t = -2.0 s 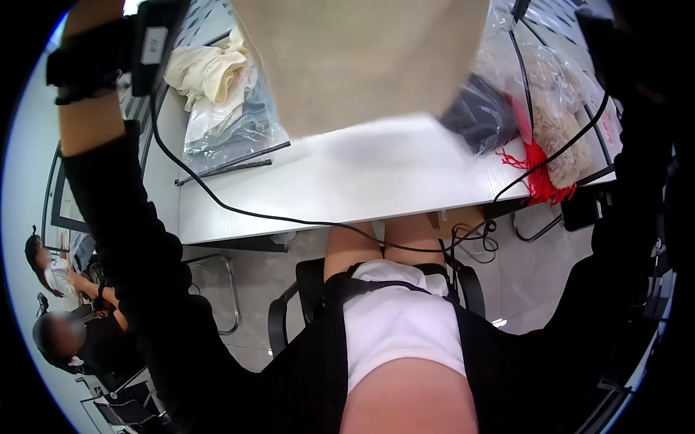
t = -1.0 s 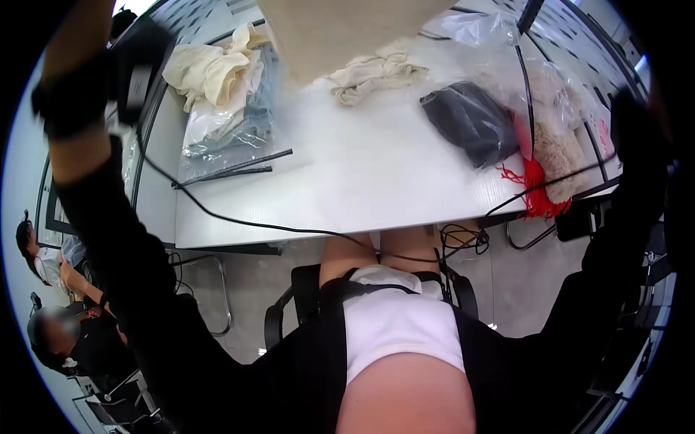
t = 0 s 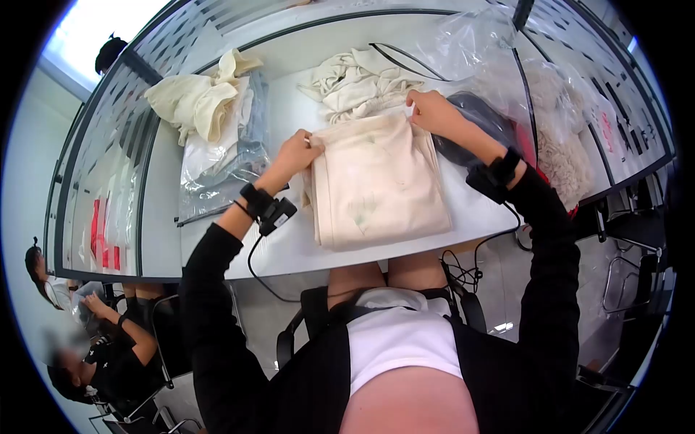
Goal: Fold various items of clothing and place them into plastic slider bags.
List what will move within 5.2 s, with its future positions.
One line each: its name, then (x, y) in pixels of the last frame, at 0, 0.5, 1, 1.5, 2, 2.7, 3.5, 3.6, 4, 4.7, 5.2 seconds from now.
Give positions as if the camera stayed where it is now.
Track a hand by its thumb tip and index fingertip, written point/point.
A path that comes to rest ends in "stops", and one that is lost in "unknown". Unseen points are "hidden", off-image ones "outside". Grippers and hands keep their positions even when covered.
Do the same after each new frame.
left hand: (323, 148)/(312, 142) (356, 189)/(363, 157) (351, 187)/(359, 154) (351, 187)/(359, 154) (348, 181)/(356, 151) (342, 167)/(343, 137) (339, 166)/(344, 139) (339, 166)/(344, 139) (339, 167)/(344, 140) (339, 167)/(343, 143) (345, 173)/(315, 137)
right hand: (411, 120)/(411, 107) (392, 181)/(376, 151) (396, 179)/(379, 150) (397, 180)/(380, 151) (394, 161)/(382, 132) (396, 154)/(385, 128) (394, 152)/(408, 149) (390, 142)/(404, 138) (391, 125)/(402, 117) (433, 63)/(421, 49) (436, 74)/(418, 61)

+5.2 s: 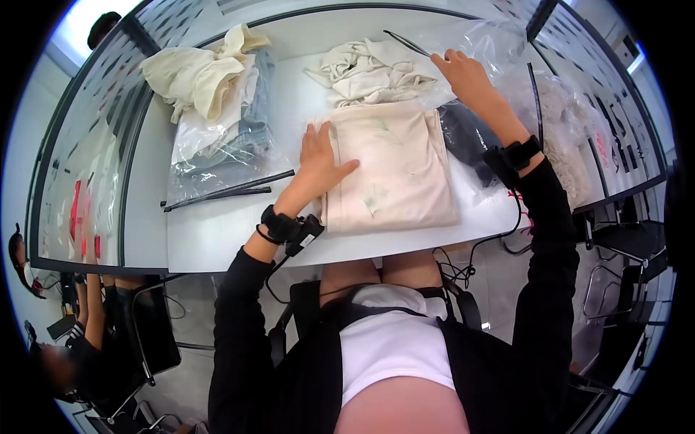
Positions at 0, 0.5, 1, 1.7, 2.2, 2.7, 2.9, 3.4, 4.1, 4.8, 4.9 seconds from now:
clear plastic bag with black slider: (478, 46) (433, 80) (451, 135) (472, 129) (438, 140) (423, 150) (420, 146) (415, 139) (437, 123) (462, 122) (461, 124)
left hand: (354, 164)/(325, 123) (347, 180)/(321, 136) (337, 107)/(327, 92) (462, 48)/(461, 34) (402, 43)/(405, 44) (375, 56)/(386, 55) (368, 39)/(373, 20) (332, 27)/(326, 31) (317, 46)/(316, 33) (366, 213)/(386, 191) (366, 208)/(384, 189)
right hand: (455, 74)/(439, 58) (473, 148)/(462, 129) (478, 235)/(472, 230) (481, 238)/(472, 227) (487, 71)/(479, 70) (449, 60)/(433, 51) (429, 69)/(417, 66) (466, 62)/(462, 63) (493, 69)/(485, 62) (469, 185)/(462, 159) (473, 185)/(467, 160)

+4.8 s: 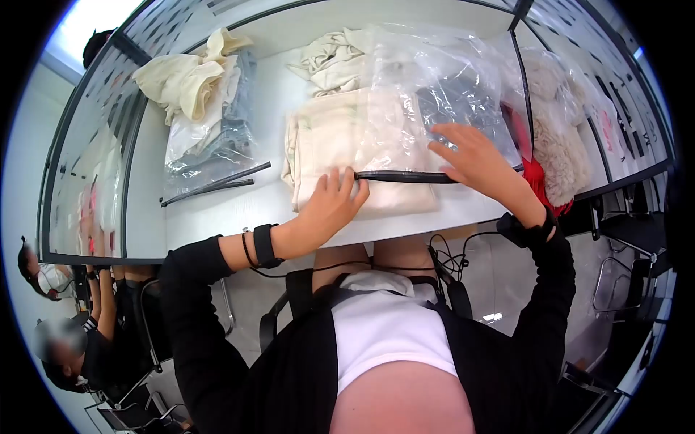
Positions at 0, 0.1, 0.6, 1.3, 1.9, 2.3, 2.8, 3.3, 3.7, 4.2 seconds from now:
cream leaf-print pants: (356, 152) (355, 151) (353, 151) (351, 144) (354, 137) (359, 168) (367, 192) (347, 192) (352, 171) (339, 157)
clear plastic bag with black slider: (434, 103) (433, 105) (434, 103) (449, 87) (455, 78) (454, 83) (417, 71) (383, 82) (367, 107) (350, 104)
left hand: (341, 200)/(359, 178) (340, 196)/(356, 177) (349, 195)/(361, 177) (345, 139)/(354, 126) (346, 134)/(353, 119) (352, 160)/(357, 151) (321, 220)/(338, 193) (343, 185)/(345, 174) (347, 139)/(352, 135) (317, 127)/(321, 124)
right hand: (446, 169)/(436, 142) (451, 169)/(440, 142) (444, 166)/(447, 151) (473, 90)/(472, 86) (487, 94)/(477, 63) (486, 119)/(473, 80) (439, 127)/(420, 86) (440, 131)/(408, 84) (397, 168)/(357, 135) (425, 161)/(430, 150)

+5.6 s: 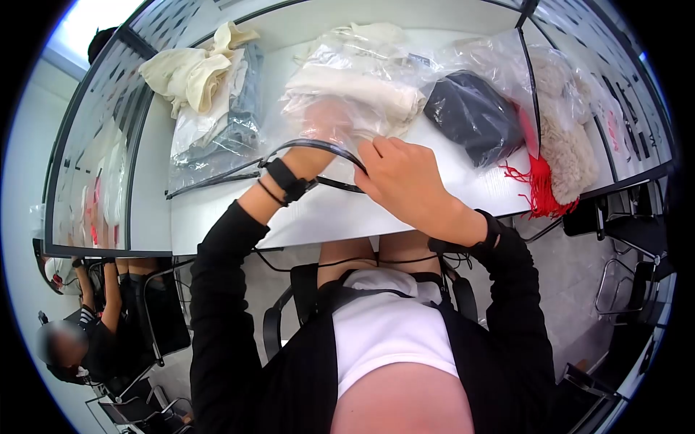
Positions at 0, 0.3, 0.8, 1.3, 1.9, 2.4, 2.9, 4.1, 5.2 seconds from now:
cream leaf-print pants: (353, 98) (364, 91) (365, 90) (364, 100) (362, 100) (350, 107) (350, 107) (351, 112) (363, 112)
clear plastic bag with black slider: (347, 100) (346, 96) (355, 93) (359, 96) (359, 109) (350, 122) (345, 123) (360, 134) (367, 136)
left hand: (346, 120)/(348, 110) (366, 89)/(358, 77) (401, 76)/(387, 47) (366, 57)/(342, 41) (413, 106)/(423, 79) (366, 214)/(380, 193) (257, 144)/(251, 130) (311, 175)/(305, 138) (407, 177)/(407, 149)
right hand: (364, 168)/(373, 163) (362, 170)/(365, 167) (365, 170)/(372, 175) (375, 175)/(382, 172) (393, 181)/(397, 178) (382, 163)/(380, 138) (387, 108)/(388, 81) (407, 171)/(400, 124) (435, 201)/(438, 181)

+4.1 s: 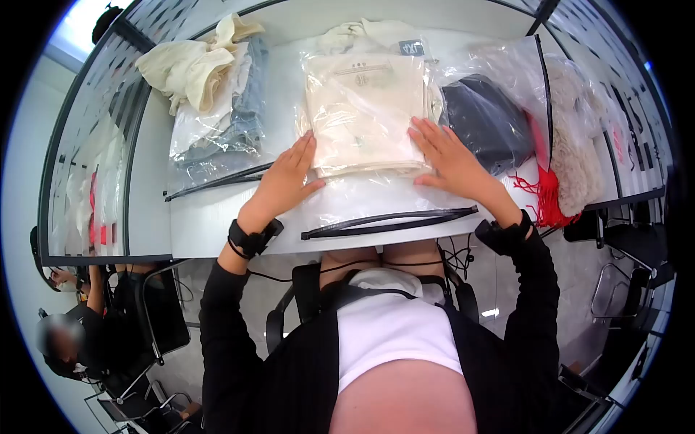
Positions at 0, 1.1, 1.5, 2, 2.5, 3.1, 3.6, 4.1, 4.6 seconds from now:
cream leaf-print pants: (364, 116) (374, 116) (373, 119) (377, 118) (366, 109) (344, 72) stops
clear plastic bag with black slider: (371, 139) (389, 150) (382, 144) (387, 145) (381, 143) (380, 144) (362, 189) stops
cream leaf-print ruffled top: (192, 69) (192, 69) (192, 69) (192, 69) (192, 69) (192, 69) (195, 62) (356, 150) (342, 113)
left hand: (319, 181)/(313, 141) (418, 185)/(420, 157) (415, 180)/(412, 152) (430, 173)/(442, 147) (411, 172)/(427, 139) (383, 292)/(407, 267) (201, 62)/(197, 57) (205, 105)/(226, 94) (171, 148)/(178, 133)
right hand: (419, 180)/(415, 131) (448, 215)/(454, 195) (452, 218)/(460, 214) (455, 215)/(454, 224) (453, 218)/(454, 224) (475, 223)/(481, 211) (480, 199)/(483, 191) (432, 136)/(422, 102) (490, 85)/(486, 70)

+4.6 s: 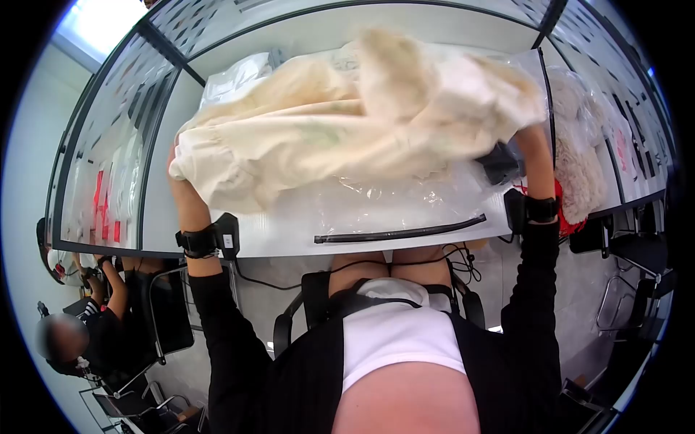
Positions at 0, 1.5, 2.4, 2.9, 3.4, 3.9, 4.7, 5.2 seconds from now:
cream leaf-print ruffled top: (358, 122) (394, 132) (377, 139) (382, 130) (382, 127) (379, 127) (378, 131) (381, 137)
left hand: (193, 147)/(200, 133) (314, 129)/(312, 122) (304, 133)/(299, 125) (311, 135)/(311, 121) (318, 136)/(314, 128) (316, 136)/(311, 132) (300, 138)/(297, 135) (209, 226)/(201, 224)
right hand: (495, 97)/(491, 83) (416, 222)/(411, 203) (356, 212)/(354, 198) (323, 130)/(328, 120) stops

